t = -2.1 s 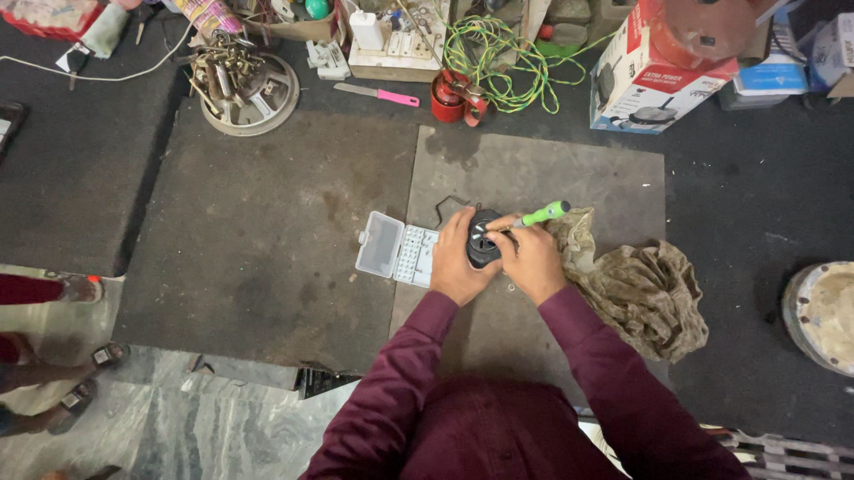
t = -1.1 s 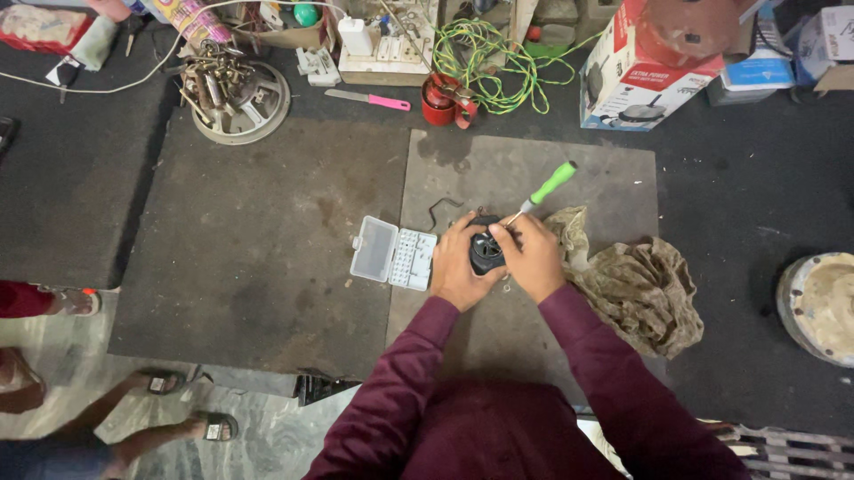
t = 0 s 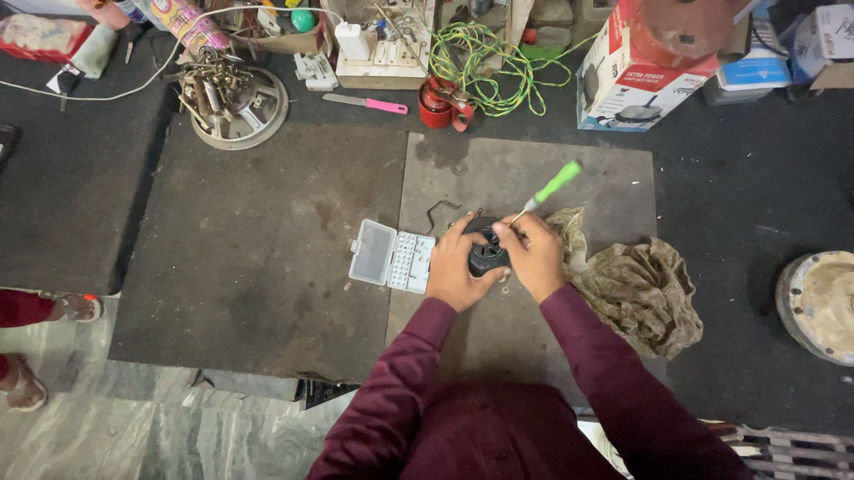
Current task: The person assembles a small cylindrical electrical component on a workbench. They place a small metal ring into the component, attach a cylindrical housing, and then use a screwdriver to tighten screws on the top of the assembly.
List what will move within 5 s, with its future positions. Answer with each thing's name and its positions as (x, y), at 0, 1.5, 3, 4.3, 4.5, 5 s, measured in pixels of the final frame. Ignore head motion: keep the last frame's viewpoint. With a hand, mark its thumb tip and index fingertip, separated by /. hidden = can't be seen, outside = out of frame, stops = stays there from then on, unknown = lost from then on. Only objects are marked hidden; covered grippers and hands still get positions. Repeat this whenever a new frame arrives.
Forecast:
green-handled screwdriver: (539, 197) (536, 198) (536, 205) (528, 212) (527, 221) (551, 228)
right hand: (498, 226)/(502, 225) (491, 226)/(502, 227) (489, 230)/(499, 228) (483, 232)/(494, 230) (480, 237)/(491, 235) (498, 239)/(506, 236)

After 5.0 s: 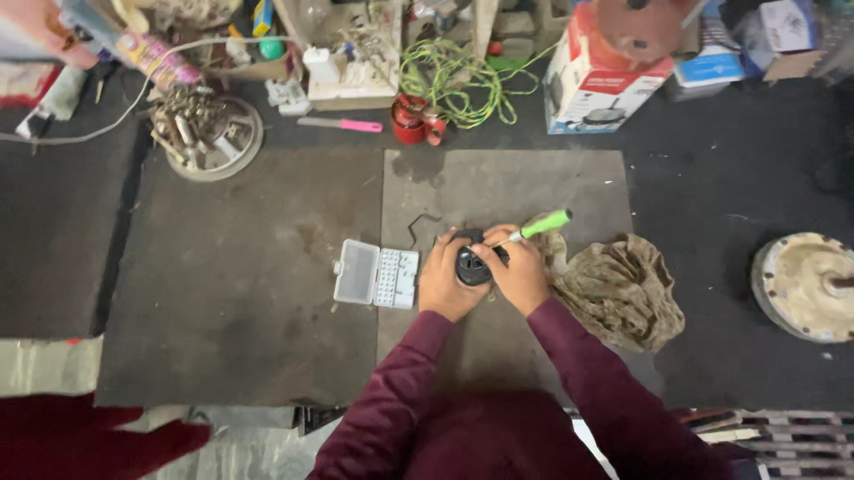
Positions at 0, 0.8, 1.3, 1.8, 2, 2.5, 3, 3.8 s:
black cylindrical electrical component: (472, 260) (498, 248) (474, 255) (488, 261) (524, 259) (594, 270) (606, 256) (600, 272)
green-handled screwdriver: (527, 232) (557, 228) (539, 246) (556, 280) (599, 285) (681, 299) (674, 280) (665, 257)
left hand: (490, 278)/(466, 240) (509, 275)/(493, 227) (461, 241)/(448, 228) (482, 254)/(464, 244) (520, 253)/(499, 241) (593, 261)/(568, 240) (598, 274)/(593, 240) (604, 299)/(608, 251)
right hand: (476, 247)/(484, 244) (502, 235)/(511, 233) (484, 244)/(490, 240) (500, 258)/(505, 252) (541, 258)/(546, 252) (620, 268)/(626, 264) (616, 263)/(625, 258) (606, 268)/(620, 269)

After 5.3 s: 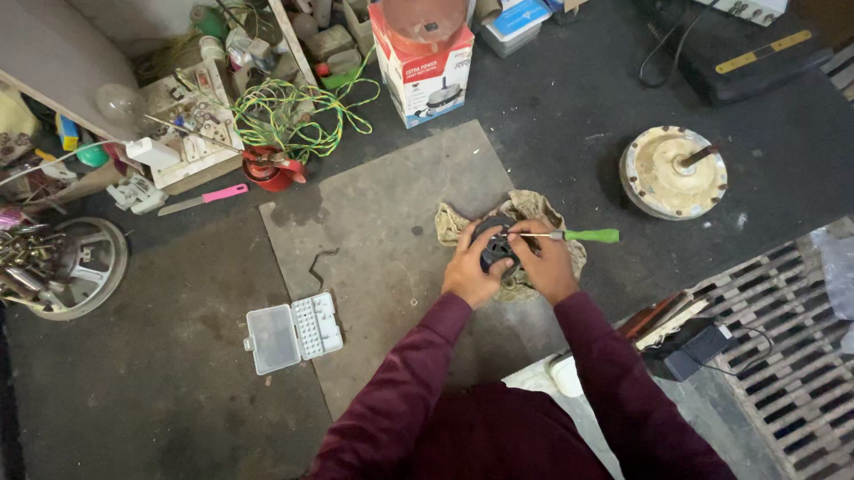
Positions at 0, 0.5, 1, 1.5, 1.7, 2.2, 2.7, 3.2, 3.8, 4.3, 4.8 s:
green-handled screwdriver: (568, 235) (569, 240) (573, 240) (576, 234) (577, 235) (568, 231) (564, 222) (572, 217) (574, 221) (578, 227) (576, 212)
right hand: (512, 238)/(515, 231) (512, 239)/(514, 230) (515, 241)/(517, 234) (520, 238)/(519, 233) (521, 237)/(521, 234) (516, 241)/(522, 236) (514, 240)/(521, 239) (518, 231)/(528, 244) (516, 232)/(523, 241) (519, 233)/(524, 254) (527, 222)/(529, 249)

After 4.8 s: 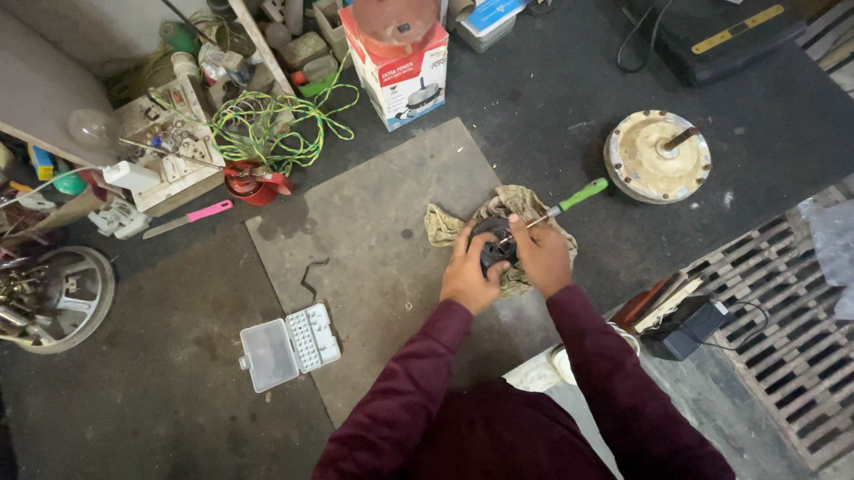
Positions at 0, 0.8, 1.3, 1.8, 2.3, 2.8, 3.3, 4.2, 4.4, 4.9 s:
green-handled screwdriver: (562, 207) (601, 221) (561, 226) (574, 223) (575, 226) (575, 226) (566, 229) (560, 230) (559, 226) (553, 228)
right hand: (514, 219)/(518, 246) (555, 226)/(544, 226) (521, 236)/(522, 234) (530, 230)/(527, 229) (530, 232)/(525, 231) (530, 233)/(521, 233) (524, 236)/(518, 231) (518, 236)/(513, 231) stops

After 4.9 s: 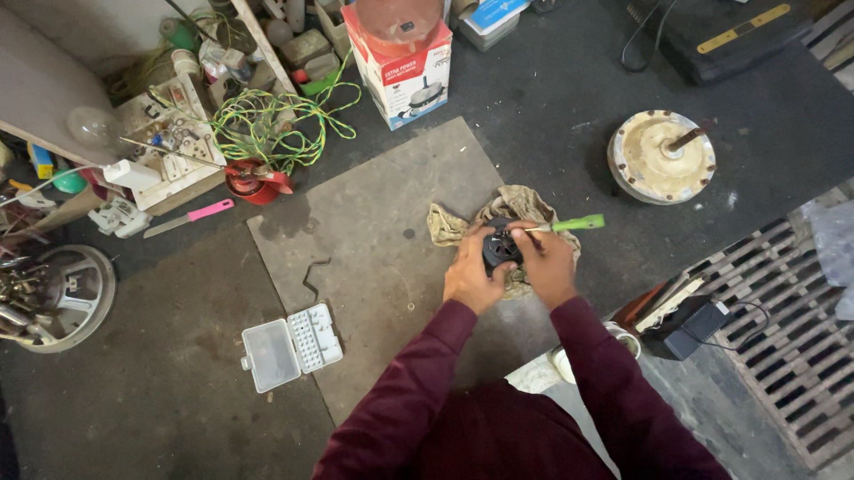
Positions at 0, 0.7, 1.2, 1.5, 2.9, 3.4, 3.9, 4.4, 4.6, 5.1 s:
black cylindrical electrical component: (502, 247) (502, 245) (502, 245) (501, 245) (417, 265) (418, 260) (423, 256) stops
green-handled screwdriver: (556, 227) (573, 213) (561, 209) (578, 205) (432, 202) (448, 206) (455, 203) (458, 202) (464, 200) (457, 207)
left hand: (511, 266)/(489, 228) (510, 264)/(487, 227) (511, 264)/(490, 227) (511, 265)/(477, 227) (425, 265)/(389, 258) (413, 261)/(385, 256) (401, 258)/(388, 254) (408, 256)/(391, 253) stops
right hand: (516, 234)/(514, 228) (527, 223)/(519, 220) (523, 231)/(517, 228) (539, 211)/(527, 210) (422, 232)/(418, 235) (426, 233)/(422, 228) (429, 228)/(424, 226) (433, 227)/(426, 228) (436, 224)/(430, 226) (434, 233)/(430, 233)

